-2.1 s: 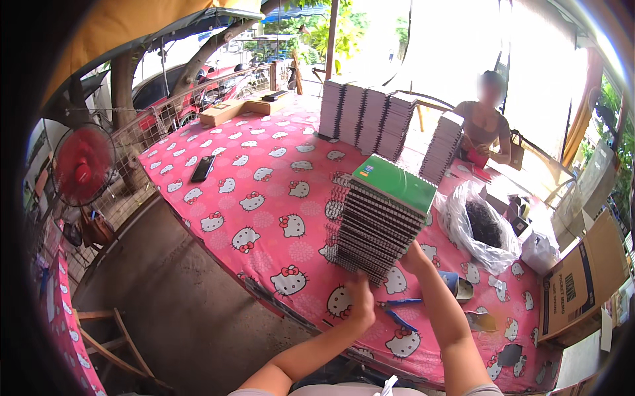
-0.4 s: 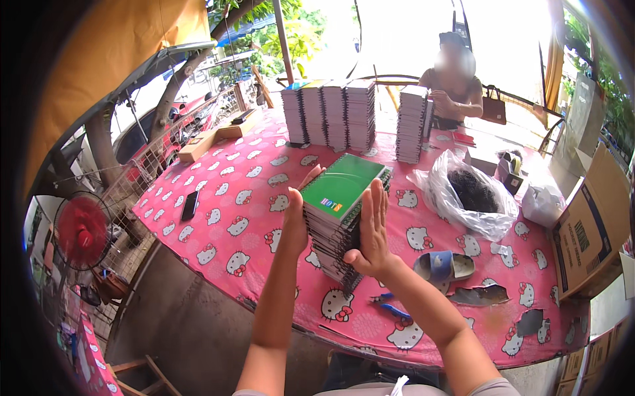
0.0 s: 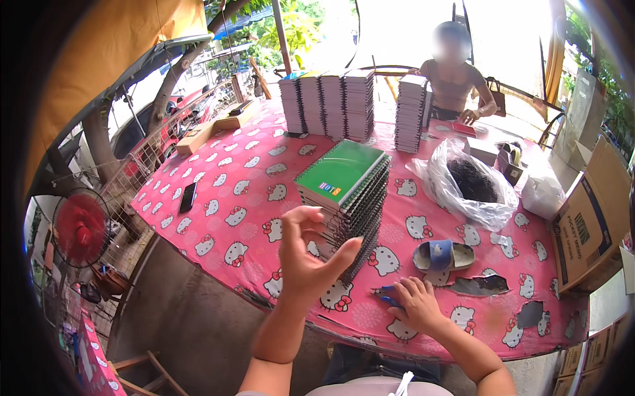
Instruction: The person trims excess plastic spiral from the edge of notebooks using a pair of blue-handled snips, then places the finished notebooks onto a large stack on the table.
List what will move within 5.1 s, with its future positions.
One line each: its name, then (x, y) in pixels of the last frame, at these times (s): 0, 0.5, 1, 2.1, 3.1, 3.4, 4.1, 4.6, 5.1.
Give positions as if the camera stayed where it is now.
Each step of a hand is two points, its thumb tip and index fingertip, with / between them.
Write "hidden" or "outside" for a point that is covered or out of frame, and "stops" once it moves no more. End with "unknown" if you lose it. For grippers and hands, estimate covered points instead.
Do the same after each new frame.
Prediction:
blue-handled snips: (387, 294) (398, 250) (378, 217) (379, 218) (445, 215) (520, 211) (387, 241) (381, 228) (378, 230)
left hand: (346, 234)/(319, 210) (342, 226)/(330, 215) (347, 224)/(340, 216) (350, 223)/(338, 223) (333, 225)/(324, 227) (328, 229)/(329, 221) (343, 231)/(333, 218) (342, 232)/(334, 224) (347, 230)/(339, 224)
right hand: (390, 312)/(398, 282) (398, 263)/(400, 242) (373, 232)/(382, 200) (371, 234)/(404, 207) (457, 213)/(425, 224) (542, 208)/(480, 205) (372, 255)/(395, 239) (367, 246)/(396, 218) (368, 244)/(401, 226)

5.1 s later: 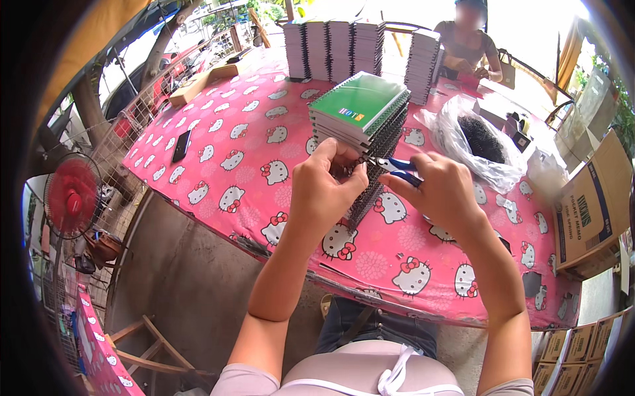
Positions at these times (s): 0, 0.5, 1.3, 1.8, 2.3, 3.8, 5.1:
blue-handled snips: (395, 168) (393, 177) (393, 181) (398, 188) (394, 188) (394, 197) (388, 206)
bunch of black spiral offcuts: hidden hidden hidden hidden (338, 185) (336, 196) (336, 204)
left hand: (362, 166)/(352, 159) (358, 170)/(345, 156) (350, 175)/(338, 166) (354, 182)/(340, 168) (359, 188)/(341, 171) (355, 196)/(338, 181) (354, 207)/(335, 192)
right hand: (383, 183)/(417, 168) (381, 193)/(414, 186) (380, 192)/(413, 184) (384, 194)/(417, 181) (382, 199)/(412, 181) (383, 205)/(413, 189) (379, 216)/(404, 200)

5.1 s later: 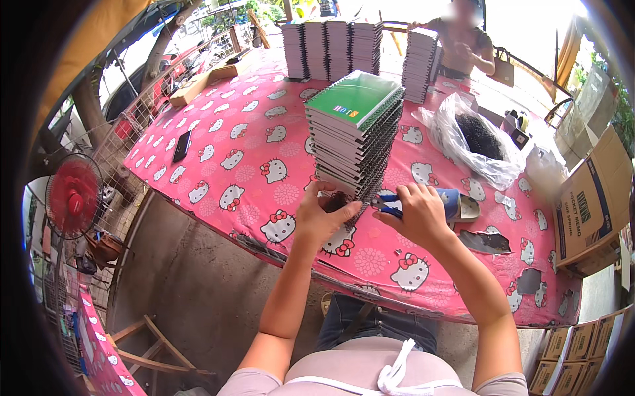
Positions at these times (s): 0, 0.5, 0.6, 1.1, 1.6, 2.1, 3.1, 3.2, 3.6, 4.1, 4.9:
blue-handled snips: (385, 203) (379, 205) (377, 210) (381, 215) (384, 215) (374, 214) (378, 219) (380, 214) (381, 218) stops
bunch of black spiral offcuts: (333, 202) (335, 203) (331, 203) (330, 205) (329, 207) (335, 209) (328, 212) (330, 212) (333, 214) (337, 216) (340, 221)
left hand: (351, 204)/(332, 190) (352, 206)/(335, 189) (349, 207)/(330, 191) (348, 209)/(329, 194) (349, 212)/(330, 199) (349, 212)/(334, 197) (347, 214)/(329, 201) (349, 215)/(330, 201) (349, 218)/(332, 202) (352, 222)/(336, 205) (352, 227)/(333, 205)
right hand: (375, 213)/(400, 196) (367, 211)/(395, 202) (366, 220)/(394, 214) (371, 224)/(396, 214) (373, 224)/(398, 213) (364, 224)/(389, 215) (366, 225)/(393, 217) (368, 222)/(395, 210) (371, 224)/(394, 213) (364, 226)/(385, 209) (373, 225)/(391, 210)

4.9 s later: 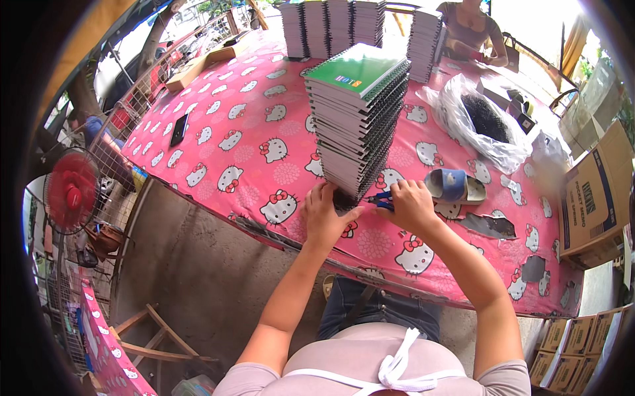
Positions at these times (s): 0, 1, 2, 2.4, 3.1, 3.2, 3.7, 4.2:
blue-handled snips: (381, 200) (389, 206) (510, 211) (507, 209) (498, 210) (467, 208) (422, 196) (418, 197)
left hand: (355, 208)/(335, 184) (354, 213)/(342, 191) (433, 154)/(430, 153) (492, 114)/(481, 105) (363, 291)/(362, 284) (375, 270)/(371, 260) (378, 253)/(371, 248) (378, 252)/(370, 247)
right hand: (377, 205)/(395, 190) (383, 216)/(407, 213) (525, 202)/(500, 202) (522, 202)/(497, 203) (505, 188)/(483, 186) (475, 181)/(453, 184) (424, 172)/(398, 192) (423, 173)/(396, 191)

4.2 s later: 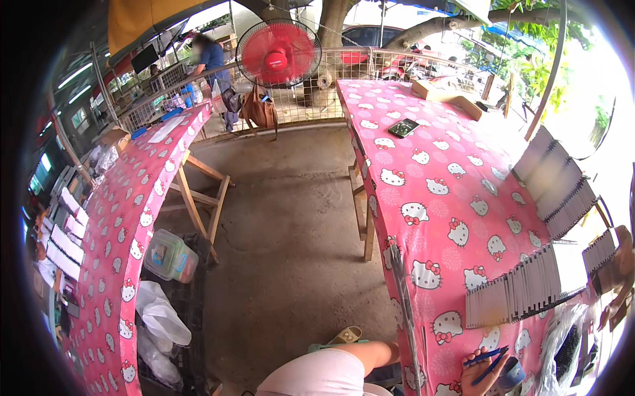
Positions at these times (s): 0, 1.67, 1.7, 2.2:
blue-handled snips: (489, 361) (544, 328) (545, 327) (526, 326)
left hand: (418, 361)/(418, 352) (562, 315)/(557, 300) (561, 313)/(556, 298) (560, 315)/(550, 298)
right hand: (509, 351)/(485, 344) (532, 331)/(557, 321) (532, 329)/(557, 319) (533, 324)/(527, 318)

